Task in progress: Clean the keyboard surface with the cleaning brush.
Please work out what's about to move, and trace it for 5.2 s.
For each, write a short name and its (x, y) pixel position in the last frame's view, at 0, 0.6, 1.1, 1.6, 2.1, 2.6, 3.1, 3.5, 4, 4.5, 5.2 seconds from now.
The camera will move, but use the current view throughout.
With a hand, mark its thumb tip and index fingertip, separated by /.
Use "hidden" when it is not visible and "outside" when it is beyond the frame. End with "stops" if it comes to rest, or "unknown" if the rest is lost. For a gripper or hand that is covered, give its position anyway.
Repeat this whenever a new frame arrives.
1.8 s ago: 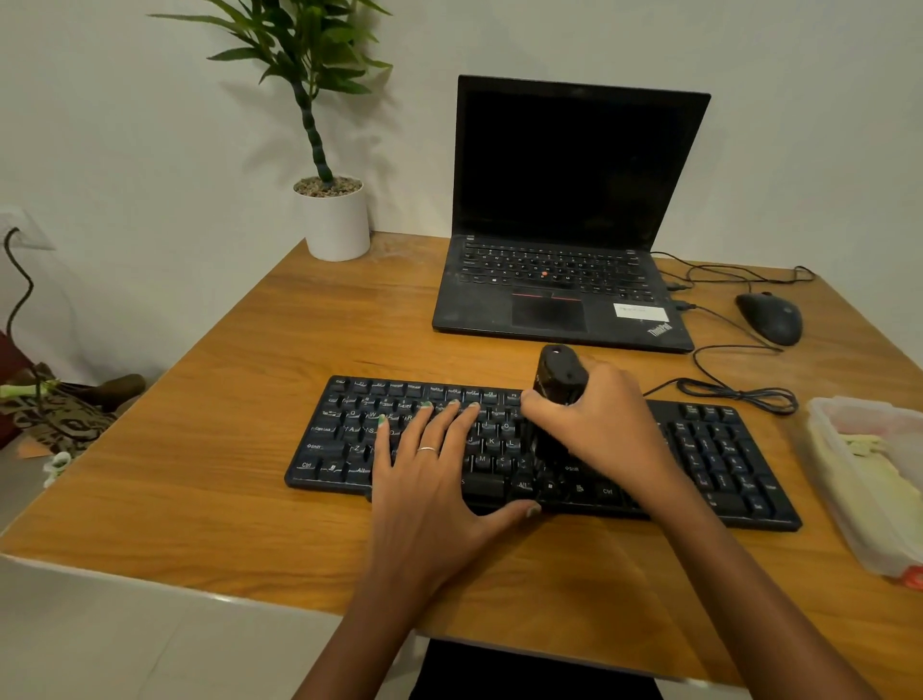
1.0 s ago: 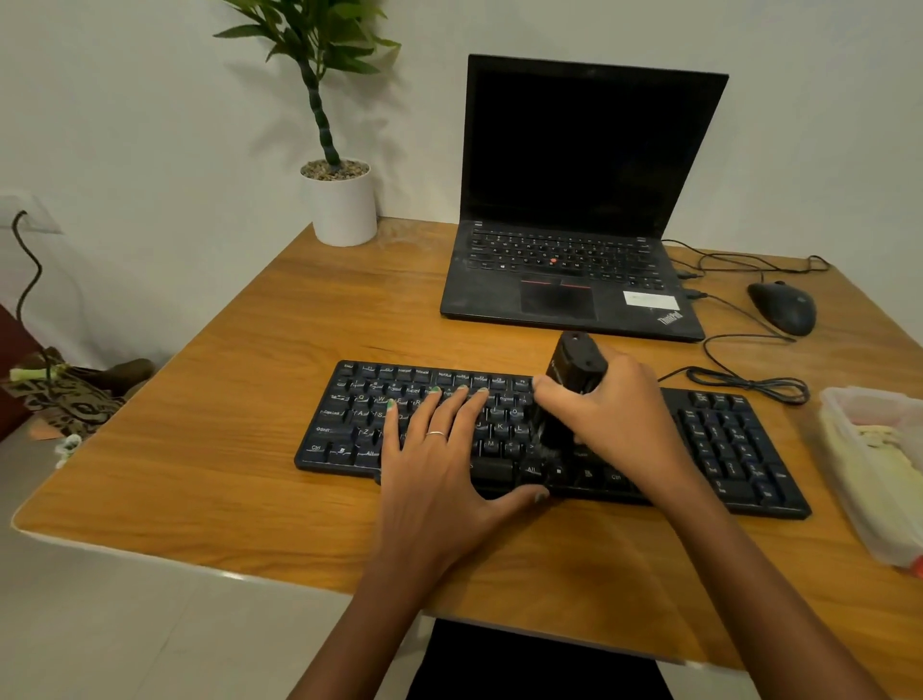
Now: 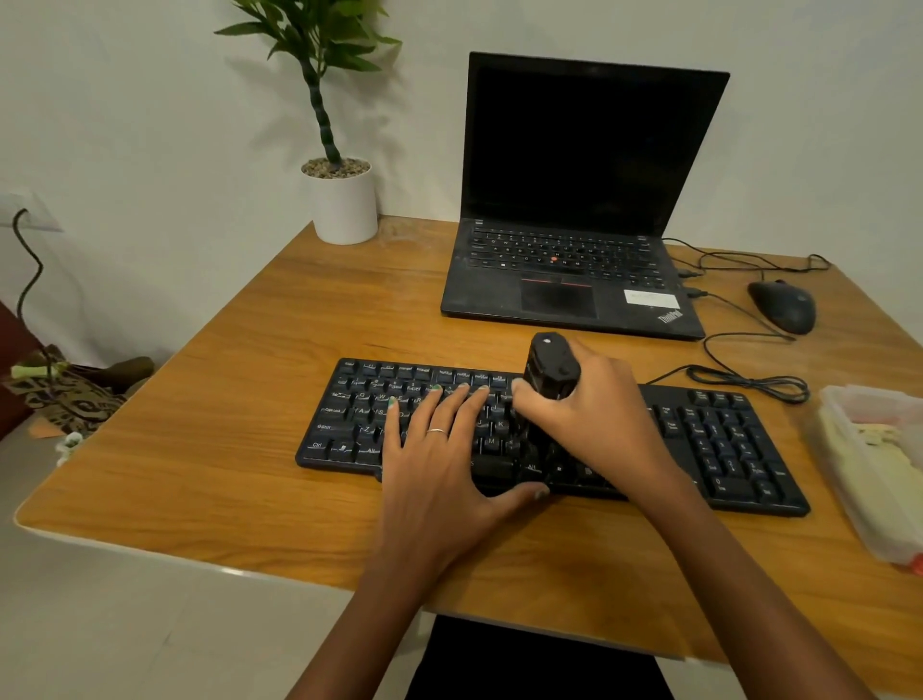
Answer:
black cleaning brush: (547, 390) (556, 409) (569, 426) (585, 419) (566, 394) (568, 368) (557, 349) (537, 339) (529, 341) (536, 333) (533, 354)
right hand: (512, 379)/(539, 388) (517, 401)/(540, 408) (527, 416)/(548, 422) (540, 413)/(562, 418) (530, 389)/(557, 401) (534, 363)/(559, 372) (528, 340)/(555, 345) (513, 334)/(539, 338) (505, 337)/(529, 339) (511, 329)/(534, 334) (505, 349)/(530, 349)

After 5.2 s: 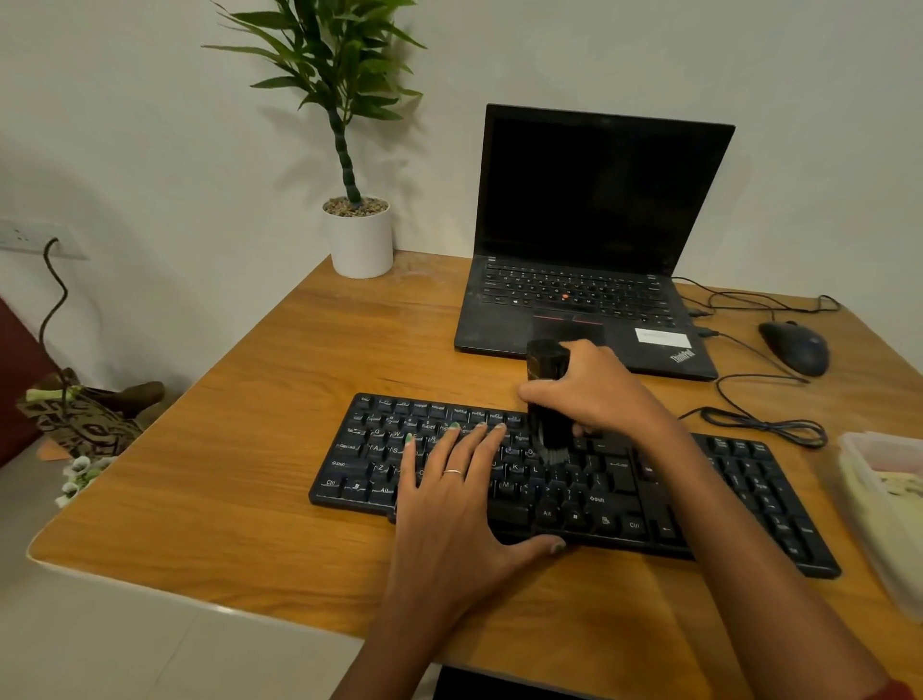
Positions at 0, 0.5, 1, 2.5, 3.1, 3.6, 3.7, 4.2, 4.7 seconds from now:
black cleaning brush: (548, 394) (556, 396) (559, 400) (558, 394) (577, 401) (565, 427) (573, 420) (555, 432) (547, 440)
right hand: (520, 389)/(545, 389) (528, 388)/(553, 392) (527, 398)/(554, 405) (531, 388)/(556, 398) (547, 394)/(569, 406) (533, 415)/(553, 424) (545, 406)/(565, 418) (523, 420)/(542, 428) (515, 430)/(536, 441)

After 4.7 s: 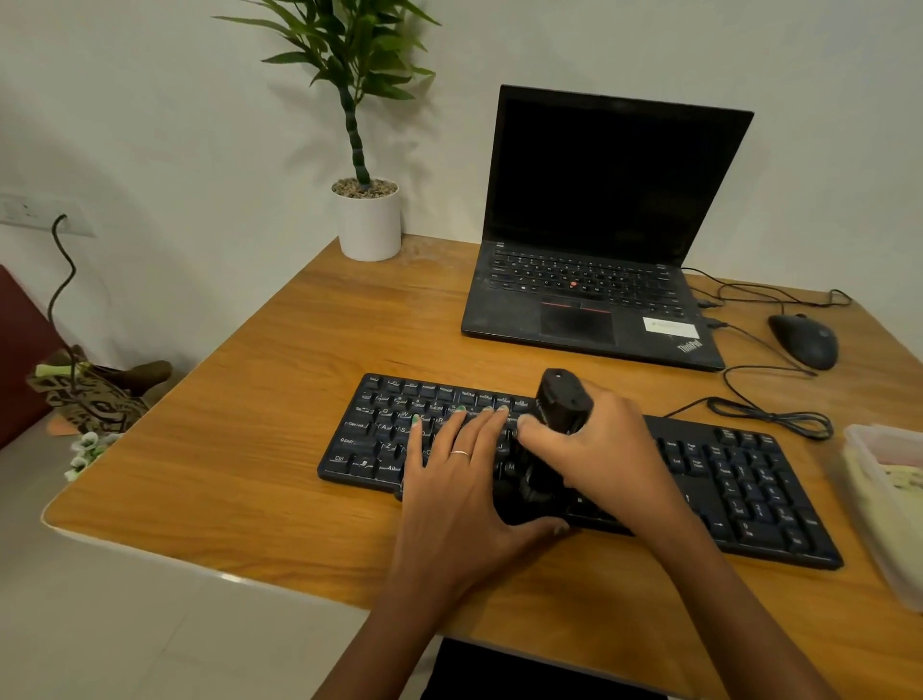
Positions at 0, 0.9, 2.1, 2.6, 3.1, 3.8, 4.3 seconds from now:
black cleaning brush: (554, 423) (582, 402) (540, 363) (529, 359) (529, 355) (533, 363) (546, 364)
left hand: (573, 518)/(507, 413) (512, 509)/(458, 426) (513, 515)/(462, 424) stops
right hand: (522, 412)/(543, 424) (550, 391)/(574, 403) (518, 354)/(539, 358) (509, 354)/(532, 358) (507, 352)/(530, 354) (511, 358)/(532, 361) (522, 362)/(548, 365)

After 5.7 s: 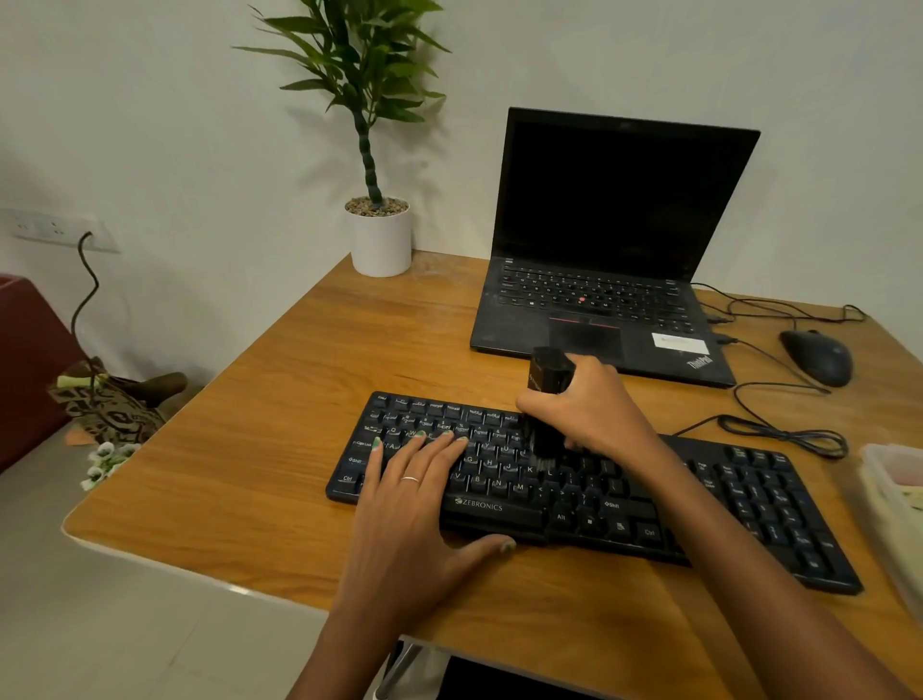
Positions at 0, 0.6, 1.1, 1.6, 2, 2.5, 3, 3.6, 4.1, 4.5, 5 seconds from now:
black cleaning brush: (547, 398) (550, 395) (541, 401) (539, 403) (540, 402) (537, 415) (561, 408) (539, 431) (562, 430) (535, 455) (544, 450)
left hand: (519, 531)/(464, 441) (518, 534)/(468, 445) (517, 537)/(467, 447) (519, 534)/(468, 448) (519, 534)/(469, 447) (519, 531)/(468, 447) (519, 529)/(468, 445) (518, 532)/(469, 441) (518, 534)/(466, 441) (519, 535)/(468, 437) (518, 530)/(444, 429)
right hand: (524, 395)/(546, 396) (528, 390)/(550, 391) (514, 400)/(535, 400) (511, 396)/(531, 395) (513, 397)/(537, 398) (507, 414)/(532, 418) (527, 400)/(550, 406) (507, 422)/(526, 426) (531, 418)/(553, 425) (503, 447)/(523, 443) (499, 461)/(523, 449)

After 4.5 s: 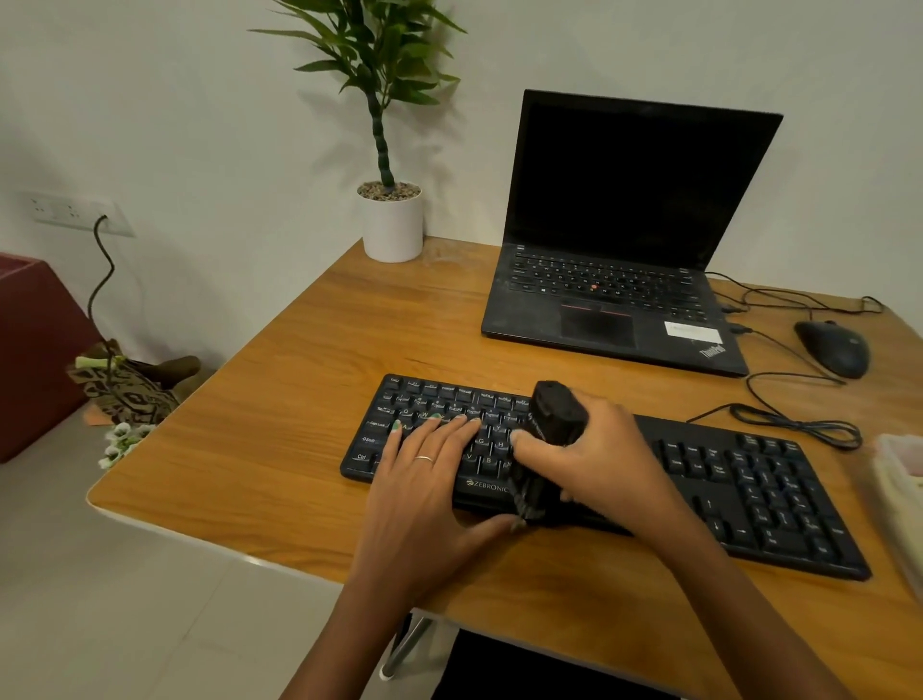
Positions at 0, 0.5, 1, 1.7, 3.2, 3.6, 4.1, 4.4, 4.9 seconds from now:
black cleaning brush: (547, 437) (556, 432) (483, 435) (462, 423) (544, 369) (530, 358) (532, 359) (534, 355) (538, 371)
left hand: (528, 515)/(479, 420) (528, 511)/(455, 412) (528, 512)/(447, 400) (514, 512)/(410, 371) (526, 506)/(472, 423) stops
right hand: (515, 428)/(534, 426) (511, 442)/(534, 431) (456, 472)/(448, 434) (441, 469)/(444, 438) (492, 370)/(528, 363) (479, 363)/(515, 344) (480, 360)/(518, 345) (486, 357)/(522, 343) (492, 372)/(526, 359)

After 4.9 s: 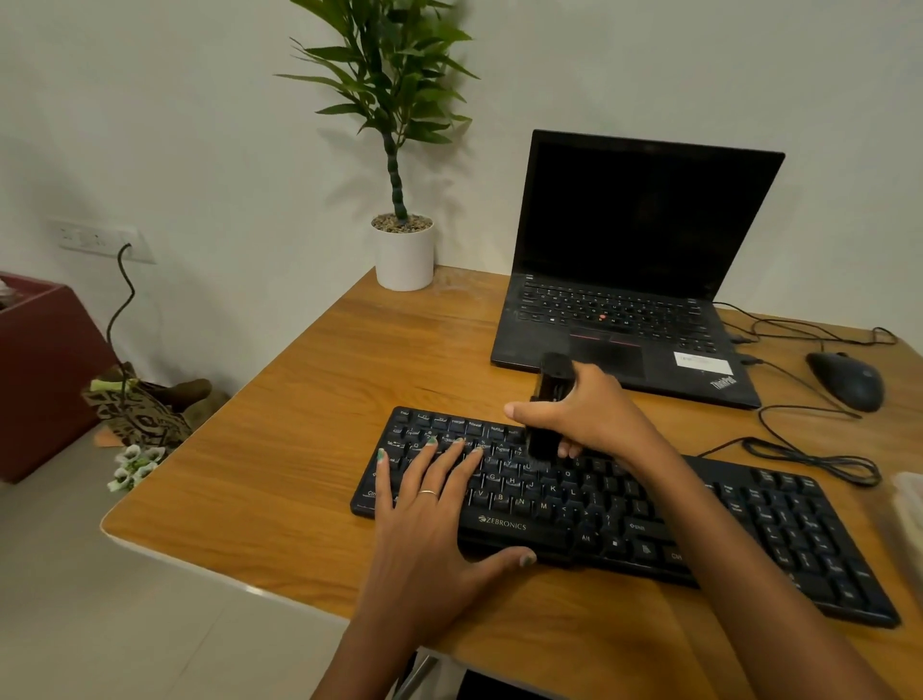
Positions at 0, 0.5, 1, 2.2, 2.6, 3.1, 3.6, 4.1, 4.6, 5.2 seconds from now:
black cleaning brush: (549, 404) (548, 407) (558, 409) (553, 395) (540, 415) (542, 409) (549, 413) (526, 439) (536, 430) (505, 442)
left hand: (542, 546)/(485, 453) (541, 549)/(484, 452) (541, 551)/(484, 453) (542, 551)/(485, 453) (541, 549)/(484, 453) (541, 549)/(485, 449) (540, 548)/(485, 453) (542, 547)/(487, 450) (543, 550)/(480, 442) (543, 551)/(466, 427)
right hand: (503, 404)/(537, 391) (510, 400)/(538, 396) (519, 404)/(552, 390) (530, 423)/(534, 343) (516, 442)/(519, 361) (514, 436)/(526, 355) (519, 438)/(537, 355) (501, 462)/(510, 377) (509, 454)/(522, 371) (483, 471)/(482, 386)

